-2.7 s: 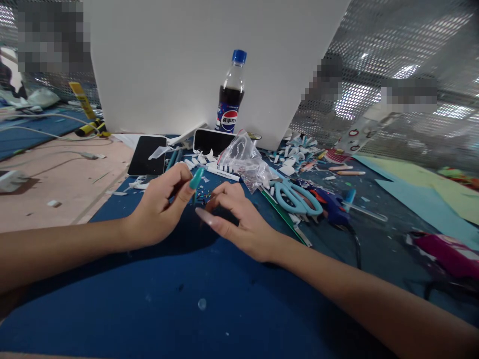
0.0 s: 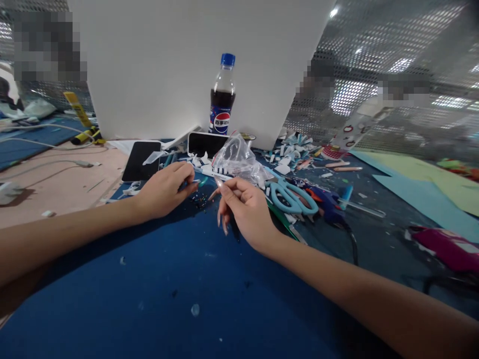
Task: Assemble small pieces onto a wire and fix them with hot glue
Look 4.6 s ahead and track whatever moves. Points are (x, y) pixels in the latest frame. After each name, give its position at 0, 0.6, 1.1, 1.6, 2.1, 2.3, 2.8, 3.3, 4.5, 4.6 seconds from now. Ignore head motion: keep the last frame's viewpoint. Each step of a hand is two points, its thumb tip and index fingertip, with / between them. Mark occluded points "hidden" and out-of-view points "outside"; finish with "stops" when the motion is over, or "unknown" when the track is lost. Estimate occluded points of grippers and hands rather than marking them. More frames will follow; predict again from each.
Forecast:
thin wire with small beads: (215, 182) (220, 182) (221, 183) (212, 188) (206, 191) (205, 191) stops
left hand: (195, 183)/(188, 185) (206, 193)/(202, 198) (203, 189)/(200, 194) (206, 187)/(200, 205) (203, 183)/(199, 203) (204, 184)/(199, 200) (203, 184)/(198, 199) (203, 185)/(200, 201) (195, 189)/(188, 202) (194, 190)/(187, 205)
right hand: (219, 184)/(219, 195) (221, 183)/(222, 195) (222, 184)/(225, 197) (215, 193)/(217, 204) (213, 198)/(213, 212) (211, 200)/(212, 213) (208, 199)/(210, 214) (209, 200)/(209, 213) (209, 196)/(213, 214) (207, 198)/(213, 214)

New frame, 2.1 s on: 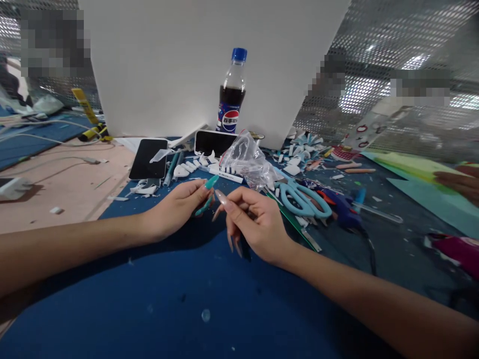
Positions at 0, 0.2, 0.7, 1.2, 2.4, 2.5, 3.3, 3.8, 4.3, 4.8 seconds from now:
thin wire with small beads: (216, 191) (215, 192) (213, 193) (212, 193) (213, 194) (214, 195) (218, 197) (216, 191) (215, 193) (233, 184)
left hand: (212, 184)/(208, 204) (213, 185)/(208, 201) (212, 184)/(207, 200) (213, 186)/(209, 202) (205, 190)/(197, 203) (204, 191)/(197, 206) (204, 195)/(199, 211) (205, 191)/(200, 202) (205, 190)/(198, 202) (202, 179)/(199, 182)
right hand: (224, 200)/(224, 214) (223, 202)/(222, 215) (219, 201)/(220, 216) (220, 202)/(219, 215) (219, 197)/(223, 215) (218, 199)/(223, 216) (222, 196)/(218, 219) (226, 192)/(225, 214) (220, 200)/(227, 218) (236, 182)/(235, 201)

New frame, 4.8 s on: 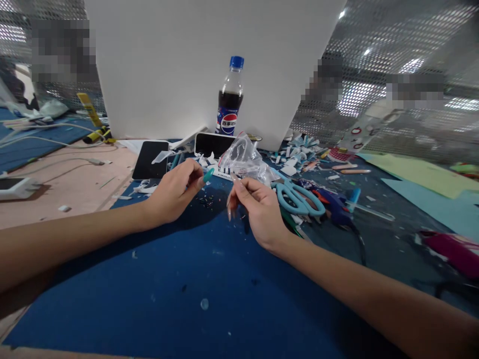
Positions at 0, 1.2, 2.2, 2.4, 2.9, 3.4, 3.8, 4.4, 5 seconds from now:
thin wire with small beads: (231, 182) (233, 186) (235, 184) (236, 184) (235, 183) (222, 190) stops
left hand: (202, 179)/(199, 181) (206, 191)/(194, 187) (201, 184)/(188, 197) (196, 196)/(184, 200) (181, 207)/(186, 208) (212, 190)/(208, 202) (211, 191)/(206, 203) (211, 191)/(205, 201) (214, 193)/(209, 202)
right hand: (233, 181)/(233, 199) (235, 179)/(235, 198) (238, 178)/(237, 196) (239, 177)/(238, 195) (237, 177)/(237, 196) (227, 192)/(227, 212) (223, 199)/(224, 219) stops

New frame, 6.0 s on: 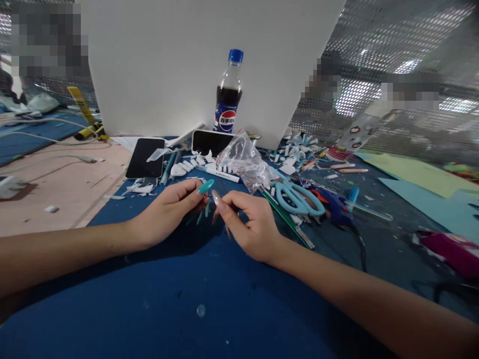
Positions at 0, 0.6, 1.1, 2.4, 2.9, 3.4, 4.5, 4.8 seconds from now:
thin wire with small beads: (213, 194) (223, 189) (231, 184) (220, 190) (219, 190) (215, 194) (217, 192) (218, 192)
left hand: (208, 188)/(204, 204) (211, 218)/(200, 222) (208, 251)/(215, 252) (212, 191)/(205, 204) (213, 192)/(203, 206) (212, 192)/(206, 204) (202, 181)/(209, 189) (200, 180)/(206, 187)
right hand: (218, 203)/(221, 222) (226, 193)/(229, 213) (231, 182)/(231, 203) (226, 201)/(224, 218) (224, 201)/(222, 219) (220, 203)/(221, 221) (223, 201)/(220, 217) (224, 199)/(221, 217)

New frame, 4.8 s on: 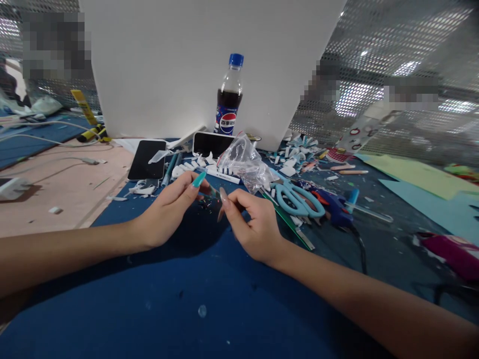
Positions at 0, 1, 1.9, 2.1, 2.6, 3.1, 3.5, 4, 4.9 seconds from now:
thin wire with small beads: (219, 193) (224, 191) (226, 193) (222, 195) (220, 196) (220, 197) (217, 198) (213, 201) (211, 201)
left hand: (201, 182)/(207, 188) (183, 208)/(187, 211) (218, 202)/(205, 219) (212, 198)/(203, 213) (210, 197)/(199, 211) (212, 198)/(202, 210) (212, 198)/(203, 213) (213, 198)/(202, 216) (183, 185)/(183, 198)
right hand: (225, 201)/(221, 218) (227, 196)/(226, 218) (231, 199)/(230, 218) (229, 203)/(227, 221) (225, 204)/(224, 222) (225, 204)/(224, 223) (222, 208)/(225, 226) (218, 209)/(222, 226) (221, 212)/(220, 221)

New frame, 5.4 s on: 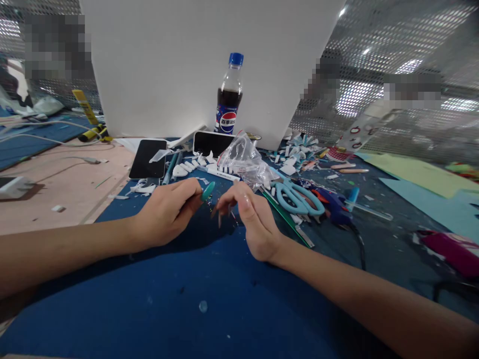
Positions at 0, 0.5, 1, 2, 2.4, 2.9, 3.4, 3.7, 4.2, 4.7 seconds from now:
thin wire with small beads: (212, 200) (212, 202) (217, 205) (211, 193) (224, 187) (238, 185) stops
left hand: (197, 196)/(190, 206) (199, 194)/(193, 203) (202, 200)/(197, 210) (202, 193)/(192, 205) (190, 177)/(192, 173) (211, 212)/(231, 191) (207, 205)/(223, 201) (189, 175)/(207, 185) (211, 196)/(203, 194) (210, 195)/(204, 190)
right hand: (238, 192)/(221, 218) (267, 169)/(239, 192) (252, 173)/(230, 202) (217, 196)/(219, 218) (227, 189)/(224, 212) (239, 177)/(235, 198) (241, 177)/(236, 199) (240, 179)/(236, 204) stops

